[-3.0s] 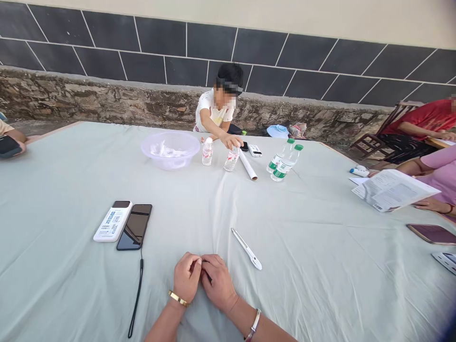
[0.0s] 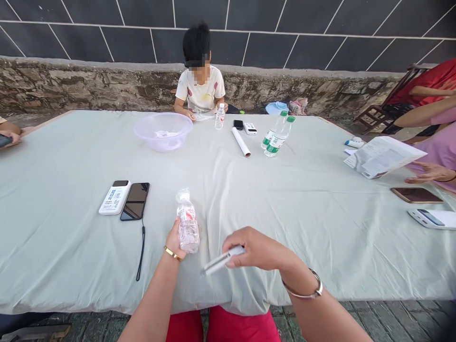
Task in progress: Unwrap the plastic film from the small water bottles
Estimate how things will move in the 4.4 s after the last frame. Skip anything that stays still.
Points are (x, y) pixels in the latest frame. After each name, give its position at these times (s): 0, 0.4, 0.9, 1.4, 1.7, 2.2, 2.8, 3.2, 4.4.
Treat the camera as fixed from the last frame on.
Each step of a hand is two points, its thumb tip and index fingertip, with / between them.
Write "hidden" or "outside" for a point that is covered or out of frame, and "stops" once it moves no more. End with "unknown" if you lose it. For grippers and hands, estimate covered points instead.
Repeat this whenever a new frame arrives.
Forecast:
small water bottle with red label: (187, 224) (194, 228) (198, 229) (200, 230) (201, 229) (201, 230) (200, 232) (201, 233) hidden
white utility knife: (224, 259) (239, 214) (238, 215) stops
clear plastic film: (187, 221) (194, 226) (198, 228) (201, 228) (200, 224) (199, 226) (197, 229) stops
left hand: (179, 216)/(190, 217) (186, 219)/(195, 222) (190, 221)/(198, 223) (191, 223)/(199, 226) (196, 223)/(191, 227) (191, 221)/(191, 232) (190, 218)/(190, 230) (196, 219)/(195, 229) (229, 259)/(234, 262)
right hand: (226, 257)/(226, 254) (237, 213)/(238, 213) (239, 218)/(239, 214) (200, 225)/(196, 219) (199, 226)/(201, 219) (199, 226)/(201, 221) (204, 223)/(207, 215) (205, 223)/(204, 217) unknown

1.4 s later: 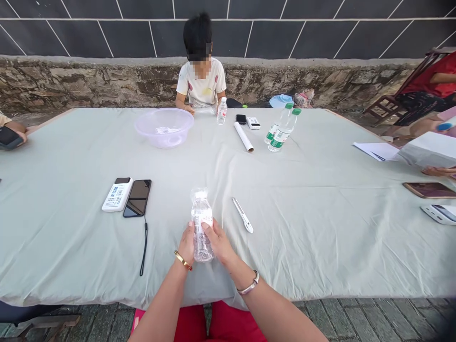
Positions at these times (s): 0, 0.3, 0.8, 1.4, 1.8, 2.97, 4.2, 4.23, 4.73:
clear plastic film: (202, 224) (202, 221) (202, 222) (201, 225) (202, 227) (205, 228) (206, 236) (206, 236) (194, 234)
left hand: (193, 219)/(201, 222) (198, 219)/(194, 223) (193, 217)/(194, 228) (192, 214)/(192, 227) (198, 216)/(197, 226) (232, 255)/(237, 258) (191, 224)/(194, 212) (192, 224)/(194, 211) (194, 222)/(185, 211)
right hand: (202, 221)/(198, 215) (201, 223)/(203, 215) (202, 222)/(204, 217) (206, 219)/(210, 212) (207, 219)/(207, 214) unknown

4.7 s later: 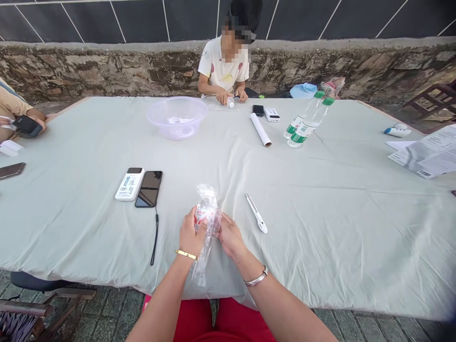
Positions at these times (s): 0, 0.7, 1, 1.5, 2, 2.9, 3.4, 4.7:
small water bottle with red label: (206, 218) (203, 217) (200, 221) (216, 222) (222, 218) (259, 187) (253, 174) (250, 172)
clear plastic film: (205, 231) (202, 227) (200, 227) (199, 228) (197, 229) (192, 205) (195, 209) (189, 247)
left hand: (206, 219)/(197, 206) (196, 215)/(196, 219) (187, 212)/(185, 221) (177, 209)/(174, 220) (173, 214)/(172, 221) (157, 210)/(158, 216) (174, 215)/(173, 220) (162, 208)/(157, 208)
right hand: (216, 212)/(211, 210) (211, 213)/(207, 212) (217, 211)/(214, 209) (234, 215)/(236, 205) (215, 225)/(231, 205) (267, 186)/(263, 184) (244, 181)/(257, 171) (215, 275)/(206, 264)

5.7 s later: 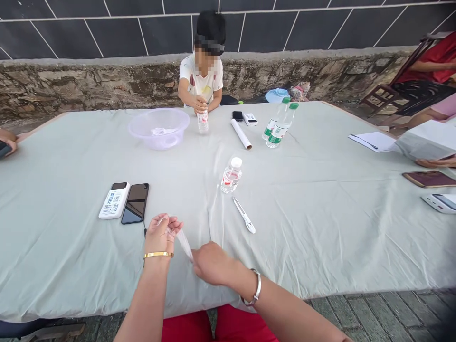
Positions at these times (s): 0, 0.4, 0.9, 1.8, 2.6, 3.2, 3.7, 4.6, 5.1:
small water bottle with red label: (231, 176) (231, 176) (234, 176) (232, 133) (217, 109) stops
small water bottle with red label: (202, 120) (202, 120) (202, 120) (202, 120) (202, 120) (202, 120) (202, 120) (204, 152) (204, 210)
clear plastic film: (183, 240) (190, 225) (186, 227) (196, 221) (191, 227) (130, 143) (167, 129) (160, 129) (160, 129)
clear plastic film: (202, 120) (202, 120) (202, 120) (202, 120) (202, 120) (202, 120) (202, 120) (204, 152) (204, 210)
left hand: (170, 212)/(166, 215) (189, 221)/(188, 222) (187, 215)/(181, 221) (197, 222)/(195, 220) (191, 219)/(188, 217) (131, 128)/(123, 133) (181, 140)/(178, 139) (202, 195)/(204, 200) (210, 215)/(200, 202)
right hand: (198, 263)/(197, 263) (192, 231)/(189, 224) (224, 185)/(236, 179) (225, 146)/(234, 140) (191, 217)/(188, 218) (193, 205)/(187, 204) (195, 189)/(191, 188) (202, 167)/(208, 162) (207, 222)/(210, 207)

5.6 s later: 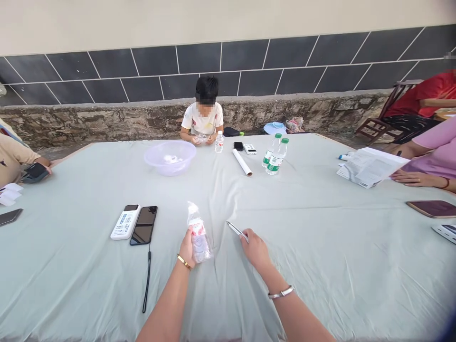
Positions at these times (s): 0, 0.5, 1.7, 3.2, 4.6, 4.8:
small water bottle with red label: (202, 236) (197, 241) (206, 237) (215, 242) (203, 262) (204, 264)
white utility knife: (240, 234) (233, 225) (244, 233) stops
clear plastic film: (202, 235) (197, 238) (205, 235) (215, 245) (202, 260) (202, 258)
right hand: (242, 234)/(240, 236) (236, 228)/(232, 225) (210, 242)/(211, 227) (224, 235)/(216, 233) (210, 258)/(200, 249) (217, 255)/(201, 258)

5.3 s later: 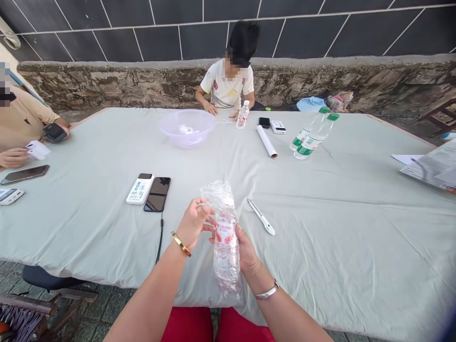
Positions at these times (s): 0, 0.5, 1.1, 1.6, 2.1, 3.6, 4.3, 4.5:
small water bottle with red label: (226, 243) (217, 244) (219, 227) (216, 228) (207, 226) (179, 227) stops
clear plastic film: (224, 237) (217, 244) (213, 227) (214, 225) (205, 222) (209, 214) (209, 219) (205, 215)
left hand: (210, 203)/(208, 206) (201, 209)/(202, 215) (183, 221)/(192, 224) (188, 217)/(189, 220) (215, 226)/(211, 220) (173, 214)/(184, 216) (165, 213)/(187, 211) (162, 215)/(187, 210)
right hand: (234, 223)/(222, 225) (221, 219)/(214, 223) (224, 217)/(224, 212) (227, 218)/(221, 211) (217, 218)/(219, 205) (236, 210)/(240, 216) (228, 221)/(228, 214) (231, 221)/(230, 219)

